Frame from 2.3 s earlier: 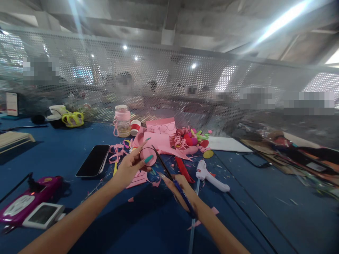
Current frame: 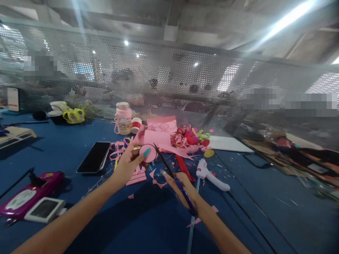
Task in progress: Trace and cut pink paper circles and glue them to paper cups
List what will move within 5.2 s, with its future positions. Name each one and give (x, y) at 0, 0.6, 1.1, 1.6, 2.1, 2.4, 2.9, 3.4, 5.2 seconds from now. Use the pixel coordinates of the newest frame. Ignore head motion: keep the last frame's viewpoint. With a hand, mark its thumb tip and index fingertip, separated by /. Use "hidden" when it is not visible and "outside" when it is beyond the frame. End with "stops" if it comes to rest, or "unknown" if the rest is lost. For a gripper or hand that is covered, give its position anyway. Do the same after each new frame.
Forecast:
right hand: (162, 172)/(175, 185) (163, 174)/(164, 185) (162, 172)/(166, 185) (163, 173)/(164, 184) (163, 171)/(166, 185) (162, 172)/(167, 186) (162, 172)/(171, 185) (163, 172)/(167, 186) (163, 172)/(164, 185)

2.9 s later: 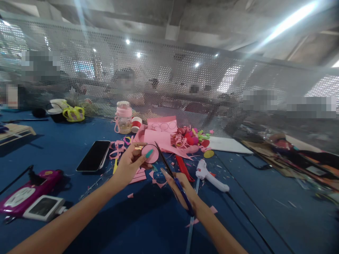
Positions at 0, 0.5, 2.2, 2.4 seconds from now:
right hand: (162, 172)/(171, 185) (164, 172)/(167, 186) stops

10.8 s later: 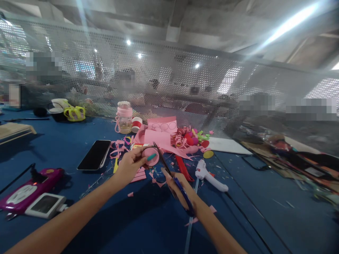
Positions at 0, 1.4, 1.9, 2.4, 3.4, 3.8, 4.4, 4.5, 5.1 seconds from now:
left hand: (153, 157)/(153, 147) (154, 156)/(148, 148) (153, 157)/(147, 148) (152, 156)/(146, 148) (152, 155)/(145, 145) stops

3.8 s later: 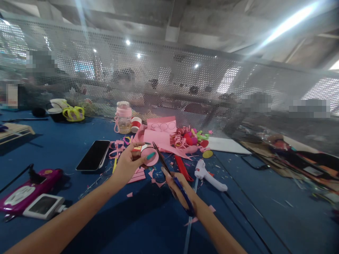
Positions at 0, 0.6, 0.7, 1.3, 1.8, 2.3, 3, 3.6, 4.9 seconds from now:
pink paper circle: (150, 156) (150, 156) (149, 156) (149, 155) (147, 156) (159, 180) (152, 168) (138, 154) (155, 171)
blue-handled scissors: (173, 178) (172, 178) (172, 178) (173, 178) (174, 176) (176, 168) (170, 169) (174, 178) (174, 178)
red and white paper cup: (137, 149) (137, 149) (137, 149) (137, 149) (137, 149) (137, 149) (137, 149) (137, 150) (156, 146)
left hand: (152, 155)/(145, 144) (151, 155)/(145, 144) (151, 155)/(145, 144) (150, 154)/(143, 144) (149, 154)/(143, 144) (161, 178)/(163, 172) (152, 165)/(154, 160) (132, 151)/(135, 145) (156, 177)/(159, 168)
right hand: (162, 172)/(168, 186) (163, 171)/(163, 185) (163, 170)/(163, 184) (160, 171)/(164, 185) (161, 174)/(172, 186) (175, 170)/(181, 173) (172, 167)/(177, 161) (138, 147)/(140, 152) (159, 144)/(158, 141)

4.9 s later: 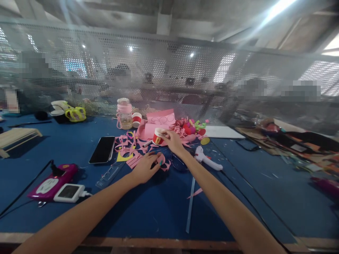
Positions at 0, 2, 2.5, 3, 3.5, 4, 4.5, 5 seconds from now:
white hot glue gun: (205, 159) (206, 134) (190, 144) (182, 149) (182, 149) (180, 152) stops
pink paper offcut with circular holes: (126, 144) (132, 138) (134, 133) (140, 135) (142, 136) (145, 138) (149, 137) (141, 137)
left hand: (161, 163)/(163, 156) (129, 132)/(132, 137) (141, 136)/(138, 137) (144, 141)/(142, 142) (145, 144)/(142, 139) (143, 147)/(142, 139) (145, 145)/(140, 134) (146, 144)/(145, 143)
right hand: (161, 135)/(160, 133) (206, 141)/(209, 134) (188, 146)/(186, 151) (179, 151)/(179, 155) (179, 152)/(177, 154) (176, 155)/(176, 158) stops

